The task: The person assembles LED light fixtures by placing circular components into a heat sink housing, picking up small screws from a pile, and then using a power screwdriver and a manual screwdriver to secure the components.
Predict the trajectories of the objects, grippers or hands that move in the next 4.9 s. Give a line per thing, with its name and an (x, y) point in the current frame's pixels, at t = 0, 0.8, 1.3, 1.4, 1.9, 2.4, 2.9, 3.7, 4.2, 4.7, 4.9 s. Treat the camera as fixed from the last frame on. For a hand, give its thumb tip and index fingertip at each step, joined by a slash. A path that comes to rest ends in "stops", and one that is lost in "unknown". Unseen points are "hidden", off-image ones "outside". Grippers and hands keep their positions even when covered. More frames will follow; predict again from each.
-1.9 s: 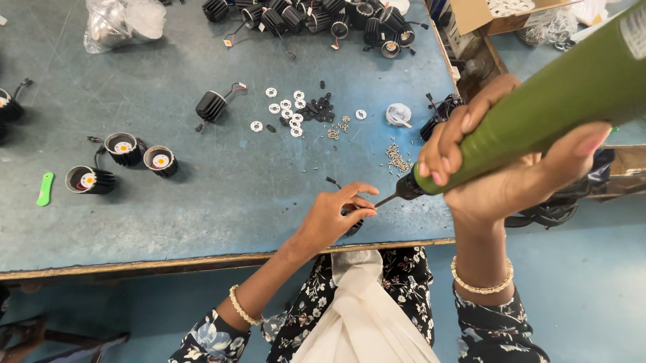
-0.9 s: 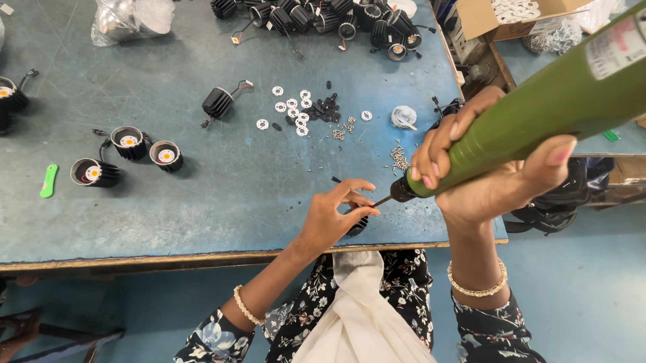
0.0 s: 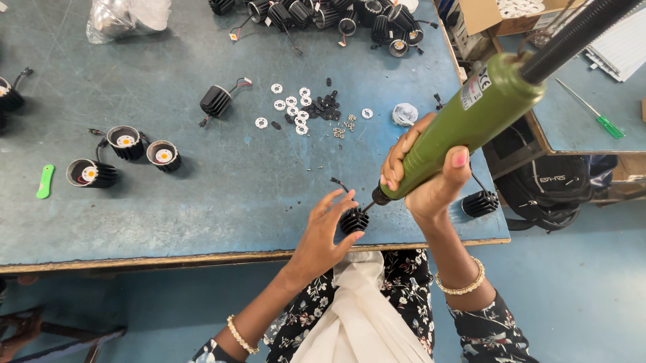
green power screwdriver: (459, 127) (447, 130) (442, 131) (443, 131) (438, 131) (440, 129) (437, 132) (439, 127) (441, 125) (432, 137) (431, 133)
right hand: (466, 156)/(412, 147) (448, 159)/(403, 148) (440, 160)/(400, 150) (440, 159)/(399, 150) (436, 164)/(393, 157) (442, 163)/(394, 157) (441, 164)/(392, 159) (446, 160)/(395, 155) (449, 164)/(395, 153) (440, 169)/(391, 159) (439, 154)/(394, 155)

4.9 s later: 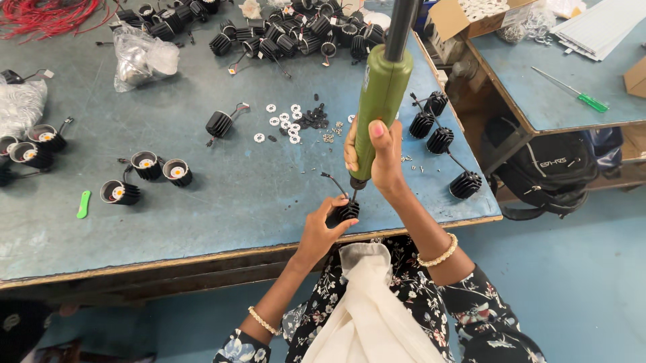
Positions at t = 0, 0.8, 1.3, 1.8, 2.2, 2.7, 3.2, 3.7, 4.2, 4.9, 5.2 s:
green power screwdriver: (378, 113) (406, 103) (412, 103) (408, 112) (421, 96) (412, 110) (407, 112) (392, 118) stops
right hand: (380, 127)/(357, 139) (404, 115)/(371, 124) (401, 127)/(370, 117) (399, 128)/(367, 131) (411, 110)/(377, 122) (404, 126)/(367, 129) (397, 129)/(365, 132) (382, 136)/(356, 136) (378, 136)/(351, 139) (383, 135)/(355, 137) (391, 139)/(353, 138)

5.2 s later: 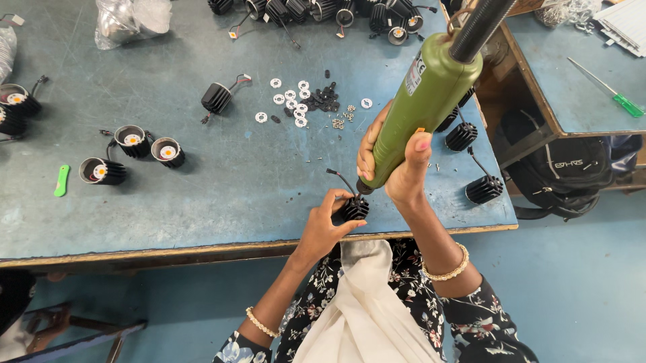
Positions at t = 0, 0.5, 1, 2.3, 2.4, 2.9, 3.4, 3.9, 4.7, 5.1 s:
green power screwdriver: (419, 111) (415, 113) (421, 107) (405, 92) stops
black finned heat sink housing with wire: (353, 209) (353, 209) (353, 209) (341, 216) (337, 220) (325, 237) (346, 214) stops
green-handled manual screwdriver: (609, 90) (609, 90) (609, 90) (609, 90) (609, 90) (610, 99) (554, 127) (434, 188) (412, 179) (415, 173)
left hand: (364, 222)/(349, 197) (363, 223)/(350, 197) (364, 222)/(349, 198) (352, 228)/(339, 202) (346, 232)/(335, 205) (333, 249)/(319, 225) (359, 229)/(343, 202) (361, 229)/(349, 201) stops
right hand: (432, 149)/(378, 137) (413, 144)/(377, 141) (429, 133)/(382, 134) (583, 88)/(543, 44) (633, 56)/(623, 39) (626, 111)/(645, 102) unknown

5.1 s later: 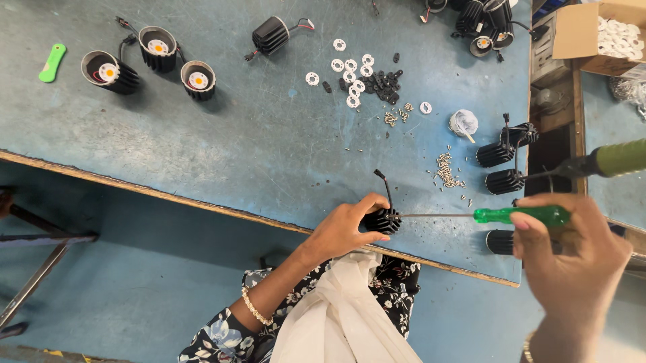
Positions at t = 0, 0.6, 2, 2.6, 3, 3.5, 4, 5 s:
green power screwdriver: (616, 159) (616, 159) (616, 159) (616, 159) (616, 159) (616, 159) (616, 159) (620, 226)
green-handled manual screwdriver: (485, 215) (473, 208) (501, 238) (436, 194) stops
right hand: (519, 213)/(528, 206) (501, 214)/(499, 192) (550, 259)/(533, 241) (428, 230)/(424, 222) (399, 220)/(395, 210) (399, 221)/(400, 211) (470, 214)/(498, 212) outside/(579, 199)

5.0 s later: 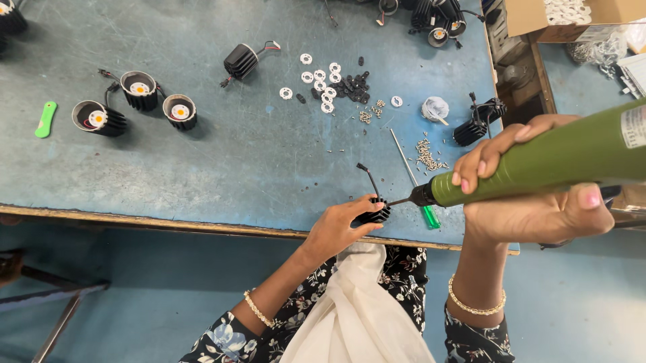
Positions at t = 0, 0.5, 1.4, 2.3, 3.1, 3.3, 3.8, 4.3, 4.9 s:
green power screwdriver: (545, 161) (540, 153) (534, 149) (534, 141) (532, 138) (526, 136) (536, 142) (540, 142) (551, 142)
right hand: (600, 190)/(525, 152) (580, 182)/(516, 149) (571, 179)/(510, 149) (550, 169)/(495, 138) (536, 165)/(482, 138) (536, 160)/(480, 132) (542, 157)/(483, 131) (541, 165)/(482, 135) (540, 152)/(479, 128)

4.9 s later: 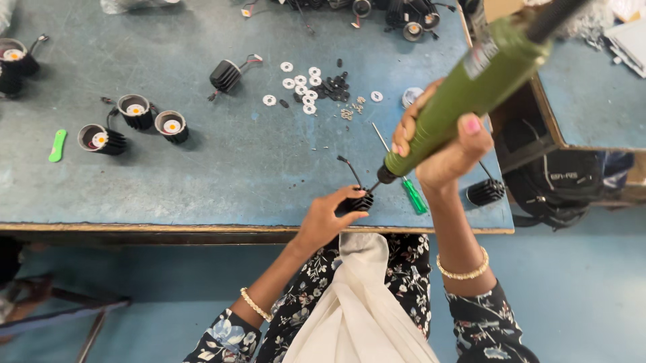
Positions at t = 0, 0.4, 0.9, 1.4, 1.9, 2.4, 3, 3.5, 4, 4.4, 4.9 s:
green power screwdriver: (462, 103) (493, 86) (627, 101) (568, 116) (522, 112) (496, 100) (480, 104) (515, 82) (551, 67) (593, 46) (584, 67)
black finned heat sink housing with wire: (356, 202) (366, 213) (391, 275) (365, 203) (363, 201) stops
left hand: (364, 216)/(359, 194) (365, 218)/(365, 196) (391, 290)/(391, 249) (369, 219)/(367, 197) (365, 217)/(365, 194) (367, 216)/(367, 195) (367, 216)/(366, 196) (368, 215)/(366, 194) (363, 186)/(357, 174) (395, 173)/(385, 168) (402, 146)/(397, 135)
right hand: (473, 117)/(427, 105) (572, 69)/(474, 76) outside/(583, 117) (593, 152)/(504, 121) (521, 145)/(468, 124) (516, 130)/(451, 117) (494, 133)/(440, 119) (542, 112)/(464, 105) (582, 96)/(492, 90) (624, 79)/(517, 68) (610, 87)/(529, 75)

